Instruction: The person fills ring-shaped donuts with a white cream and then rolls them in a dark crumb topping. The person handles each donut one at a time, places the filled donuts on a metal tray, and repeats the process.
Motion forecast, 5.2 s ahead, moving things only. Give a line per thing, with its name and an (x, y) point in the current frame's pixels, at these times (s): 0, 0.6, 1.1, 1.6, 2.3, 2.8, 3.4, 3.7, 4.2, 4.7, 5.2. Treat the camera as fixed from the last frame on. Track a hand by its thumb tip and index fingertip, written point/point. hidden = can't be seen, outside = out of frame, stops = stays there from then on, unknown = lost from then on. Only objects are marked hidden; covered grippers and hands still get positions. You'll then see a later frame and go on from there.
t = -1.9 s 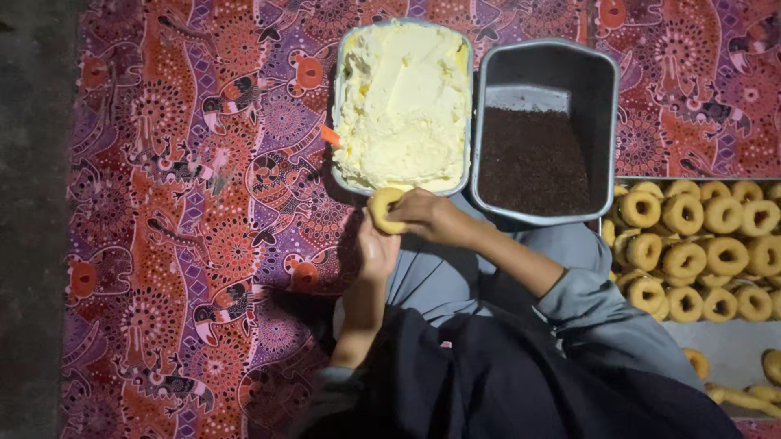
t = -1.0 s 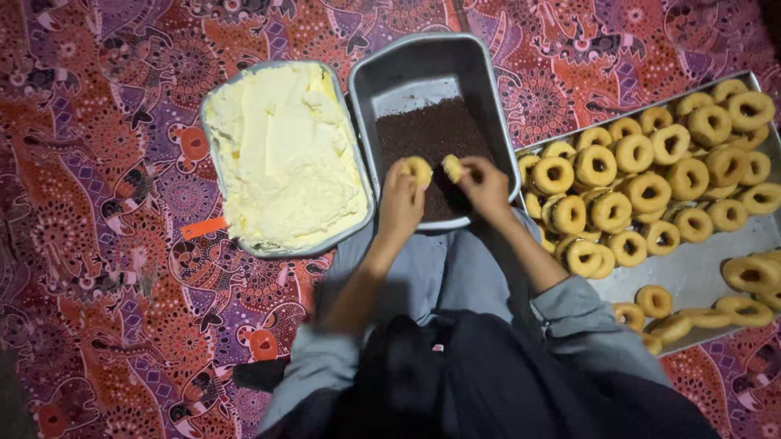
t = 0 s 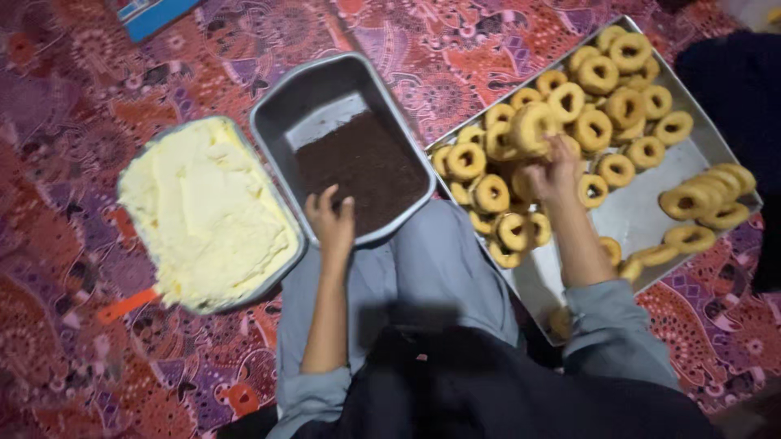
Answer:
golden ring donut: (537, 126) (656, 92) (644, 89) stops
golden ring donut: hidden hidden hidden (428, 240) (245, 310) (240, 296) (258, 279) (297, 240) (334, 192) (331, 196) (314, 205)
golden ring donut: hidden hidden (707, 182) (442, 242) (213, 265) (219, 233) (262, 258) (312, 205) (372, 179) (346, 177) (346, 169)
left hand: (349, 201)/(332, 187) (355, 180)/(349, 170) (352, 196)/(345, 185) (415, 231)/(432, 220) (217, 319)/(236, 301) (219, 313)/(231, 285) (229, 292)/(245, 265) (270, 245)/(289, 225) (324, 194)/(331, 186) (308, 206)/(323, 192) (294, 214)/(303, 200)
right hand: (549, 144)/(546, 133) (660, 88)/(659, 89) (671, 198)/(697, 183) (451, 256)/(458, 217) (227, 288)/(218, 281) (223, 274)/(215, 268) (275, 284)/(259, 280) (323, 222)/(315, 210) (378, 179)/(368, 170) (351, 187)/(339, 177) (350, 189)/(340, 183)

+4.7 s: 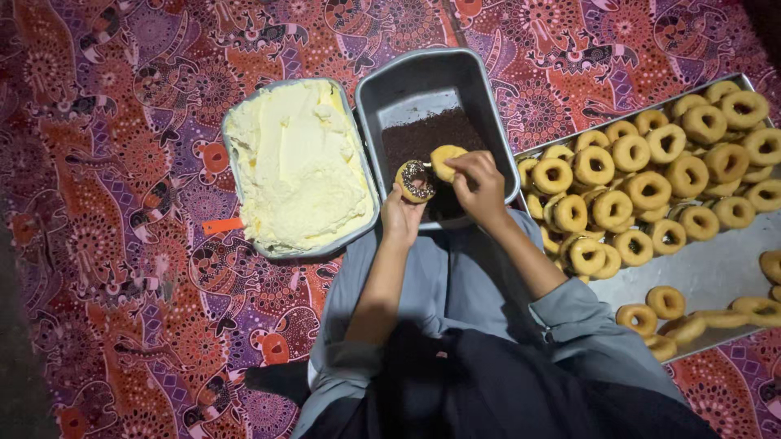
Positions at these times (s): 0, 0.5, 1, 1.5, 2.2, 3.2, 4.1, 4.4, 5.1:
golden ring donut: (416, 180) (398, 185) (418, 181) (480, 180) (611, 252) hidden hidden hidden hidden
golden ring donut: (450, 162) (437, 157) (425, 166) (495, 176) (625, 246) stops
golden ring donut: (636, 320) (636, 320) (636, 320) (636, 320) (636, 320) (476, 261) (313, 259) (326, 247) (361, 235)
golden ring donut: (665, 302) (665, 302) (665, 302) (665, 302) (665, 302) (566, 261) (276, 263) (292, 219) (349, 224)
left hand: (393, 185)/(409, 175) (378, 189)/(387, 179) (399, 183)/(415, 169) (433, 189)/(426, 177) (456, 196)/(451, 183) (494, 271)/(495, 263) (265, 275)/(284, 251) (278, 268)/(295, 246) (324, 242)/(341, 221)
right hand: (457, 172)/(450, 159) (441, 177)/(433, 169) (444, 180)/(439, 170) (506, 181)/(504, 175) (623, 251)/(626, 251) (556, 268)/(562, 256) (288, 266)/(281, 261) (294, 251)/(286, 242) (372, 242)/(354, 234)

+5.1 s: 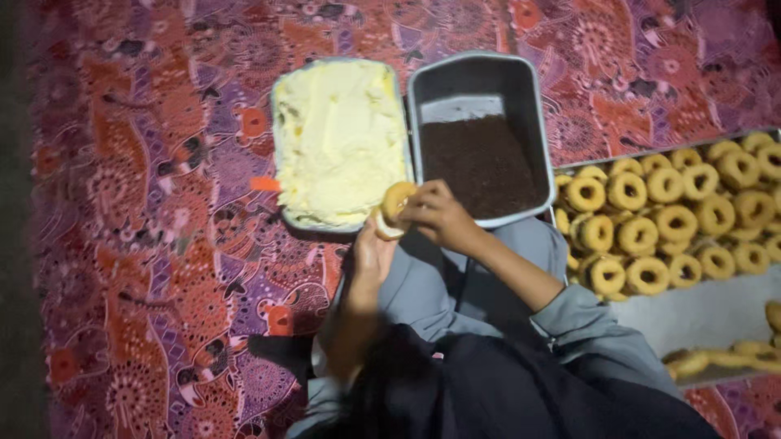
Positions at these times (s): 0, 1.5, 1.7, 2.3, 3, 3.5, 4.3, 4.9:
golden ring donut: (388, 224) (667, 258) (651, 264) hidden hidden hidden hidden hidden
golden ring donut: (400, 204) (705, 253) (690, 259) (677, 264) stops
golden ring donut: hidden hidden hidden hidden (687, 328) (530, 270) (341, 269) (328, 240)
golden ring donut: hidden hidden hidden hidden (707, 330) (561, 264) (331, 265) (317, 214)
left hand: (368, 219)/(386, 203) (473, 184)/(467, 166) (491, 186)/(486, 168) (491, 189)/(486, 174) (503, 207)/(499, 192) (482, 250)/(506, 244) (318, 249)/(343, 238) (303, 244)/(320, 225)
right hand: (421, 224)/(407, 212) (706, 255)/(708, 255) (692, 259)/(690, 257) (721, 277)/(727, 268) (688, 342)/(699, 318) (542, 284)/(561, 244) (354, 292)/(343, 274) (327, 228)/(321, 220)

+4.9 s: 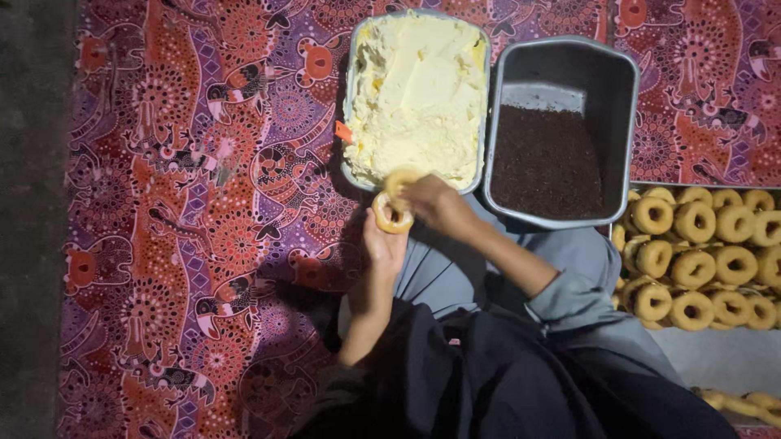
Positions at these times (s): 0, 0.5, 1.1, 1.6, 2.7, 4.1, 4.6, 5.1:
golden ring donut: (393, 212) (404, 210) (451, 217) (551, 184) (753, 305) hidden hidden hidden
golden ring donut: (404, 185) (442, 150) (471, 192) (579, 191) (766, 301) (765, 314) stops
golden ring donut: hidden hidden hidden hidden hidden (769, 402) (592, 269) (388, 220)
golden ring donut: hidden hidden hidden hidden hidden outside (615, 301) (419, 164)
left hand: (368, 210)/(387, 194) (381, 212)/(395, 199) (437, 213)/(446, 196) (550, 194)/(544, 189) (562, 208)/(558, 180) (560, 228)/(558, 205) (596, 255)/(610, 250) (362, 215)/(384, 204)
right hand: (411, 203)/(407, 193) (425, 184)/(422, 171) (473, 226)/(473, 209) (595, 199)/(589, 188) (771, 313)/(768, 313) outside (608, 305)/(621, 285) (416, 180)/(414, 165)

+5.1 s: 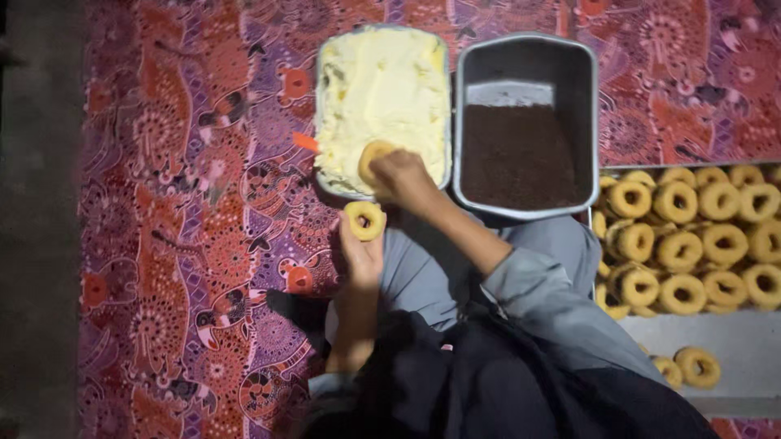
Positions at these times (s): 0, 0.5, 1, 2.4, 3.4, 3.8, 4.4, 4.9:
golden ring donut: (364, 219) (362, 207) (380, 209) outside hidden hidden hidden hidden
golden ring donut: (379, 162) (398, 145) (390, 179) outside outside stops
golden ring donut: hidden hidden hidden hidden (760, 350) (651, 329) (390, 238) (357, 219)
golden ring donut: outside outside outside outside outside (701, 346) (399, 230) (351, 184)
left hand: (338, 217)/(359, 205) (336, 209)/(356, 192) (357, 208)/(373, 189) (525, 174)/(517, 142) (540, 180)/(535, 152) (571, 253)/(573, 237) (373, 223)/(396, 217) (331, 218)/(349, 202)
right hand: (379, 178)/(376, 164) (389, 168)/(384, 159) (396, 192)/(393, 179) outside (764, 353)/outside (667, 334)/(677, 317) (414, 253)/(404, 236) (366, 202)/(362, 193)

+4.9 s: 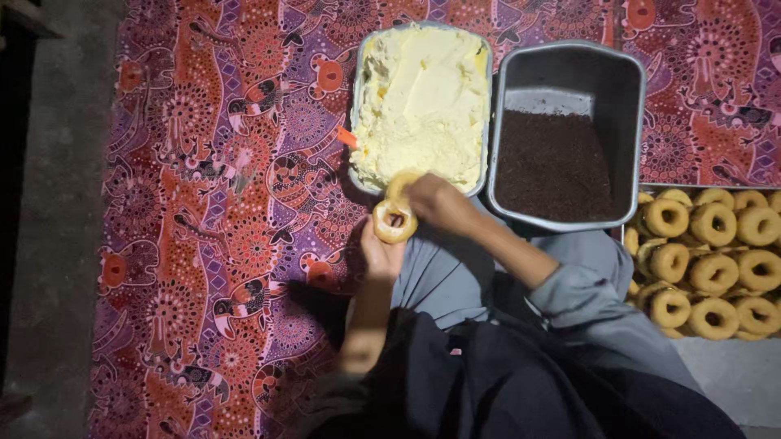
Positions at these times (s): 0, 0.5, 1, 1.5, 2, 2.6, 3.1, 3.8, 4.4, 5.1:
golden ring donut: (394, 221) (418, 207) (538, 179) (569, 178) outside hidden hidden hidden hidden hidden
golden ring donut: (405, 188) (461, 153) (577, 176) (586, 168) outside outside outside hidden hidden hidden
golden ring donut: (643, 389) (643, 389) (643, 389) (643, 389) (643, 389) (643, 389) (643, 379) (445, 267) (386, 230) (416, 210)
golden ring donut: hidden hidden hidden hidden hidden hidden (679, 382) (487, 246) (386, 210) (445, 204)
left hand: (368, 217)/(387, 202) (392, 210)/(413, 193) (536, 188)/(532, 178) (547, 174)/(562, 169) (554, 176)/(552, 164) (524, 193)/(528, 196) (494, 235)/(483, 211) (441, 260)/(466, 255) (361, 216)/(384, 203) (405, 211)/(424, 195)
right hand: (414, 206)/(410, 197) (444, 178)/(442, 166) (585, 185)/(582, 176) (607, 176)/(633, 156) outside outside (676, 381)/(688, 378) (484, 271)/(491, 256) (405, 214)/(398, 201) (456, 229)/(449, 213)

